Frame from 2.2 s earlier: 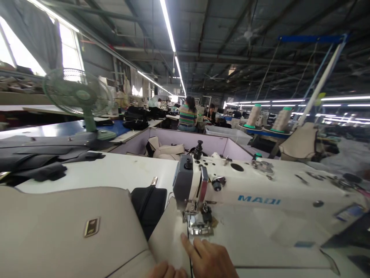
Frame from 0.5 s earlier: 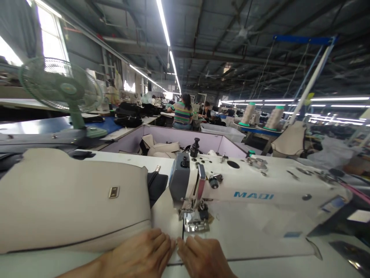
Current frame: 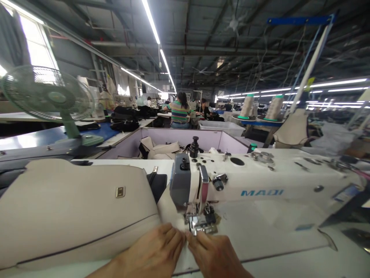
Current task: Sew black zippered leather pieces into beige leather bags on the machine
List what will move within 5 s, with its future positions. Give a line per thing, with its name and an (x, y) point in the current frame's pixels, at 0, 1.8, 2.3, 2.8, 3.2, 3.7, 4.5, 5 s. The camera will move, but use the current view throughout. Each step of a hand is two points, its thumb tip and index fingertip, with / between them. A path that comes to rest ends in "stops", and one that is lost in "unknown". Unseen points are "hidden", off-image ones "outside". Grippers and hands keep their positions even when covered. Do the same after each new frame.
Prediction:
beige leather bag: (95, 216) hidden hidden outside (39, 271) (87, 276) (109, 237) (111, 236)
right hand: (192, 241)/(187, 239) outside/(118, 261) outside/(99, 238) (92, 237)/(90, 231) outside outside (176, 270)/(174, 261) unknown

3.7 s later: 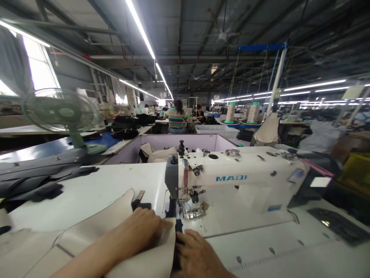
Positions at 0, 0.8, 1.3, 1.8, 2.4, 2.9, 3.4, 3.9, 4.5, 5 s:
beige leather bag: (107, 243) (119, 220) (121, 220) (123, 219) (126, 216) (125, 215) (125, 217) (125, 217) (127, 216) (129, 216)
left hand: (155, 225)/(171, 225) (164, 219)/(171, 221) unknown
right hand: (172, 264)/(168, 258) (173, 245)/(171, 240) unknown

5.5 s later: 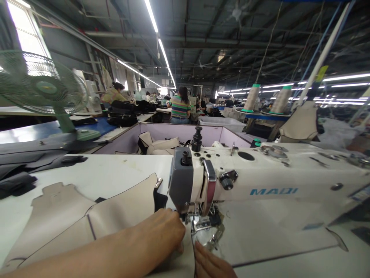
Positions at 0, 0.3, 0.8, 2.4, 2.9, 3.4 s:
beige leather bag: (116, 228) (113, 229) (116, 228) (112, 232) (111, 233) outside
right hand: (192, 270)/(182, 262) (198, 264)/(181, 256) (196, 263)/(183, 256) unknown

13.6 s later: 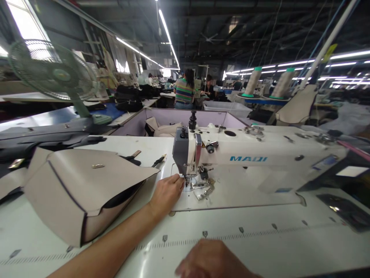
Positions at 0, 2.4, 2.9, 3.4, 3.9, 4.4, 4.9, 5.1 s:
left hand: (183, 182)/(183, 183) (182, 181)/(185, 184) (182, 180)/(184, 184) (183, 180)/(185, 184) (184, 180)/(186, 186) (189, 191)/(187, 192) (122, 207)/(125, 175) (123, 194)/(124, 184)

